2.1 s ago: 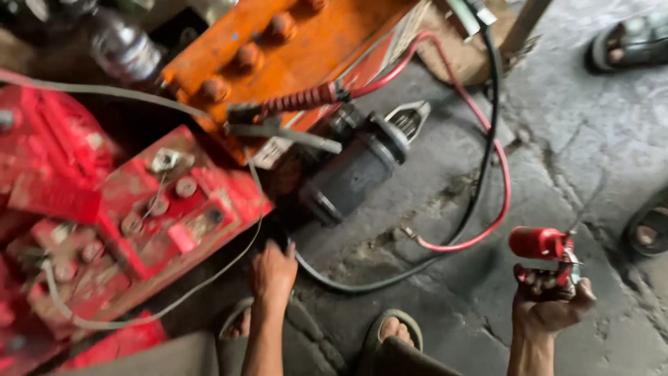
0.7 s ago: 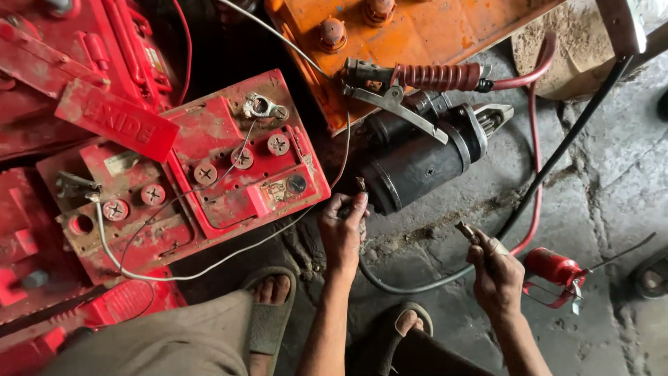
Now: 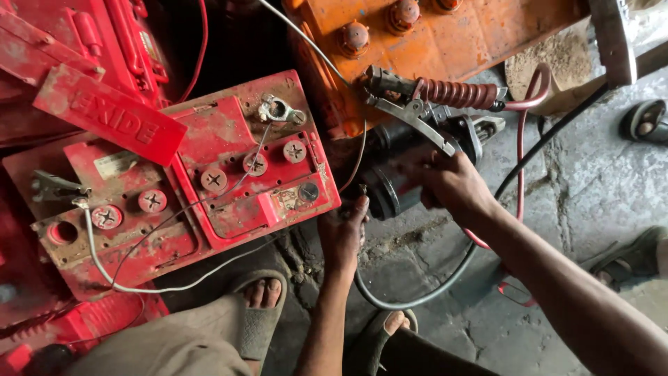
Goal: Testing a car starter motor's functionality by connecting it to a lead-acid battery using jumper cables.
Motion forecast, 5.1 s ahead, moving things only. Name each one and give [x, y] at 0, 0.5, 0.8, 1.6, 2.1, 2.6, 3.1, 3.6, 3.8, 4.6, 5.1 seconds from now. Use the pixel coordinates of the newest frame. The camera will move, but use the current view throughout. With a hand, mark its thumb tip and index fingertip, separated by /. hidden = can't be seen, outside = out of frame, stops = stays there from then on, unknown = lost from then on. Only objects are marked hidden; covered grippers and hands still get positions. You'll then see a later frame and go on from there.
red jumper cable with clamp: [521, 131] [545, 120] [537, 120] [530, 122] [530, 122] [530, 122] [533, 121] [533, 116] [535, 114] [532, 114] [537, 110]
black jumper cable with clamp: [502, 188] [493, 190] [487, 195] [483, 200] [484, 200] [485, 200] [490, 198] stops
left hand: [365, 197]/[358, 216] [360, 194]/[354, 199] [360, 199]/[353, 213] [359, 201]/[353, 209] [357, 201]/[351, 207] [358, 201]/[352, 208] [359, 200]/[355, 208] [362, 202]/[360, 213] [368, 211]/[361, 206] [368, 209]/[366, 206] [370, 213]/[366, 219]
right hand: [407, 168]/[397, 166] [385, 182]/[372, 186] [382, 145]/[384, 164] [369, 145]/[384, 159] [369, 145]/[384, 156] [367, 145]/[380, 154] [369, 144]/[384, 153] [370, 141]/[386, 151] [370, 141]/[385, 149] [367, 143]/[379, 152] [379, 163]/[378, 155]

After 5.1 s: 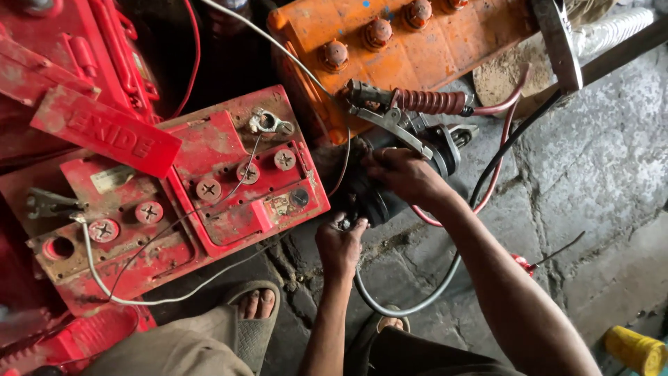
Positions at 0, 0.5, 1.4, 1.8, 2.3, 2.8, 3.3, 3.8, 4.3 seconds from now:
red jumper cable with clamp: [509, 119] [502, 121] [497, 126] [499, 128] [500, 128] [501, 128] [501, 128] [496, 126] [493, 128]
left hand: [364, 218]/[361, 224] [365, 217]/[360, 221] [365, 214]/[353, 212] [365, 213]/[354, 208] [364, 211]/[342, 206] [364, 210]/[356, 208] [365, 210]/[343, 207] [365, 209]/[346, 205] [366, 209]/[351, 203]
right hand: [370, 170]/[369, 164] [378, 169]/[383, 172] [372, 160]/[375, 165] [377, 165]/[378, 162] [372, 166]/[376, 156] [361, 174]/[373, 164] [369, 164]/[372, 161] [370, 166]/[376, 156] [375, 160]/[379, 152]

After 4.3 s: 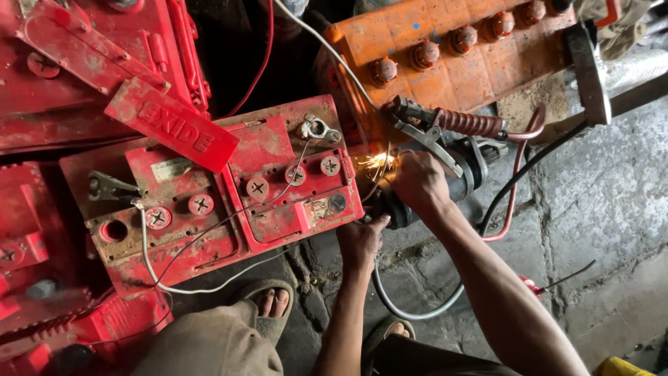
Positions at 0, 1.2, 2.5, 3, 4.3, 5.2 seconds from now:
red jumper cable with clamp: [521, 149] [517, 149] [520, 149] [518, 149] [527, 182] [553, 171]
black jumper cable with clamp: [487, 216] [485, 217] [488, 216] [488, 214] [511, 244] [542, 233]
left hand: [388, 217]/[373, 210] [390, 214]/[372, 198] [395, 217]/[373, 202] [391, 215]/[361, 196] [376, 233]/[376, 237] [573, 229]/[567, 233]
right hand: [401, 170]/[405, 162] [406, 180]/[411, 168] [398, 185]/[409, 176] [402, 180]/[406, 173] [488, 273]/[493, 272] unknown

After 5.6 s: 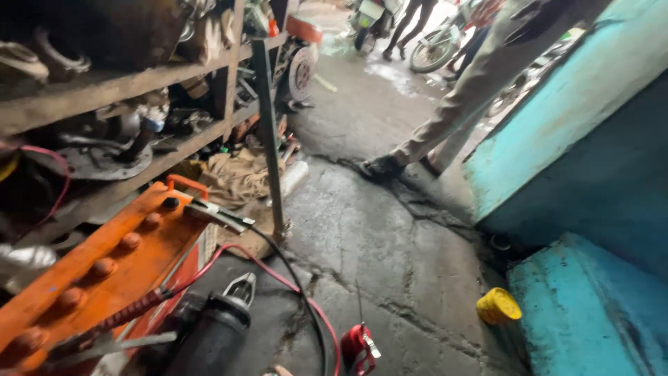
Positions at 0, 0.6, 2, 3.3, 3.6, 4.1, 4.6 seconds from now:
black jumper cable with clamp: [308, 303] [308, 303] [308, 303] [308, 303] [241, 325] [195, 361] [241, 361]
left hand: [295, 342]/[305, 345] outside outside outside outside outside outside
right hand: outside outside/[262, 375] [198, 370]/[191, 321] [266, 338]/[252, 315] [226, 238]/[248, 223] [238, 275]/[242, 259] outside

